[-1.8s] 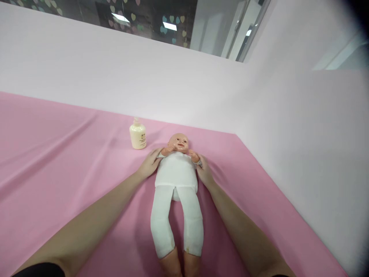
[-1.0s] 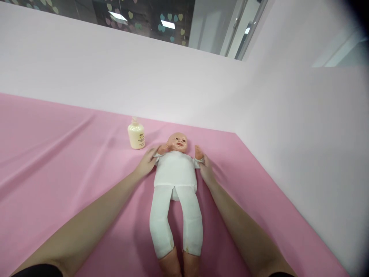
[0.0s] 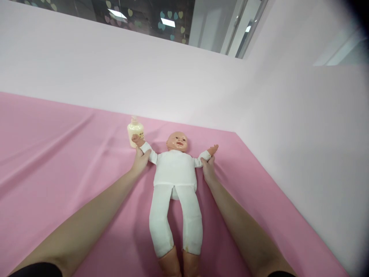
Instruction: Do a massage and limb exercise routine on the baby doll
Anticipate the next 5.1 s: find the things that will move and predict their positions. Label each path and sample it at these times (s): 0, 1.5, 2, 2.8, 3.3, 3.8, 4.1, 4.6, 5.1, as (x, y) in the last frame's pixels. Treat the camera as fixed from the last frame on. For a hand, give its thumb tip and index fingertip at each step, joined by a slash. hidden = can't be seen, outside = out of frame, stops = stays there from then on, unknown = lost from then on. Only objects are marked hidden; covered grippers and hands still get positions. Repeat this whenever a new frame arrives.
left hand: (150, 150)/(146, 144) (158, 157)/(162, 147) unknown
right hand: (201, 158)/(208, 148) (197, 163)/(193, 152) (199, 159)/(203, 148) (197, 162)/(193, 153) (202, 160)/(209, 147) unknown

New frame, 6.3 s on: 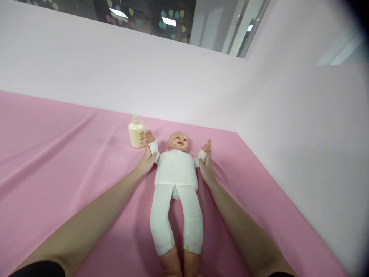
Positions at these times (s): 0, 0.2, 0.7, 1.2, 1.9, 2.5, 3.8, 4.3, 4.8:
left hand: (157, 151)/(151, 139) (159, 153)/(153, 141) (159, 154)/(160, 148) (162, 155)/(152, 138) (168, 169)/(167, 162) (160, 155)/(154, 140) (160, 156)/(158, 146) stops
right hand: (199, 158)/(208, 148) (199, 158)/(205, 148) (198, 159)/(197, 152) (197, 159)/(211, 147) (191, 168)/(191, 163) (197, 159)/(205, 148) (197, 160)/(197, 151) stops

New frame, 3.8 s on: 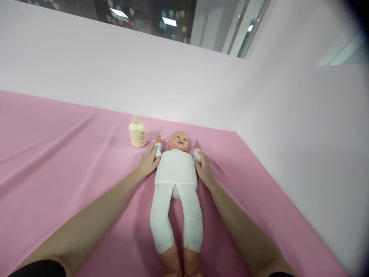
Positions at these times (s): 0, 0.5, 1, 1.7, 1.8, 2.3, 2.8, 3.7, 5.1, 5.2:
left hand: (160, 155)/(158, 146) (160, 155)/(158, 145) (160, 155)/(159, 147) (162, 156)/(155, 140) (164, 159)/(161, 145) (167, 166)/(168, 156) (167, 167)/(166, 154) (162, 155)/(155, 140) (163, 155)/(151, 138) (164, 156)/(149, 137)
right hand: (197, 160)/(197, 151) (197, 161)/(197, 152) (196, 161)/(196, 152) (197, 161)/(210, 147) (196, 162)/(207, 148) (191, 168)/(192, 160) (189, 169)/(191, 165) (196, 159)/(206, 148) (197, 159)/(214, 147) (198, 160)/(215, 147)

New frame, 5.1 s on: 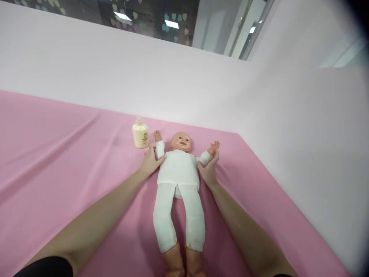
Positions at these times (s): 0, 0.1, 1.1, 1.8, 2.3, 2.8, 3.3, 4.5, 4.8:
left hand: (165, 156)/(154, 139) (166, 157)/(152, 137) (164, 155)/(161, 143) (161, 156)/(161, 147) (161, 156)/(161, 147) (164, 156)/(160, 143) (170, 168)/(168, 160) (162, 156)/(160, 146) (165, 157)/(158, 140)
right hand: (199, 160)/(216, 148) (199, 161)/(216, 148) (198, 160)/(206, 149) (200, 161)/(201, 153) (199, 161)/(201, 152) (196, 162)/(206, 149) (190, 170)/(191, 161) (197, 161)/(199, 152) unknown

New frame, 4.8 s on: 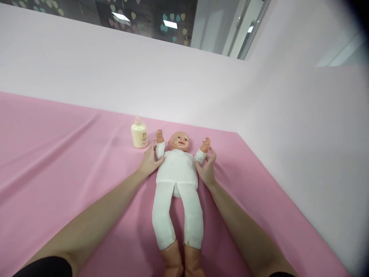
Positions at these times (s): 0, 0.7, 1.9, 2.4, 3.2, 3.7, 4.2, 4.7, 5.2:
left hand: (164, 157)/(157, 140) (165, 156)/(163, 145) (161, 155)/(159, 147) (166, 161)/(160, 142) (161, 156)/(160, 142) (160, 156)/(161, 148) (168, 163)/(165, 145) (163, 155)/(157, 141) (161, 156)/(160, 147)

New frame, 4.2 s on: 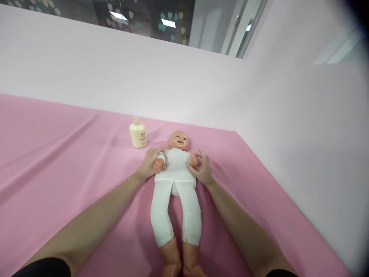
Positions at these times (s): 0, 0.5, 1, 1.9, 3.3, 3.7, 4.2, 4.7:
left hand: (167, 162)/(163, 145) (162, 155)/(155, 141) (160, 155)/(159, 146) unknown
right hand: (190, 165)/(199, 148) (197, 158)/(205, 146) (198, 159)/(201, 149) (194, 161)/(207, 146) (197, 159)/(201, 149) (197, 159)/(200, 148) (197, 159)/(200, 150) (197, 159)/(207, 147)

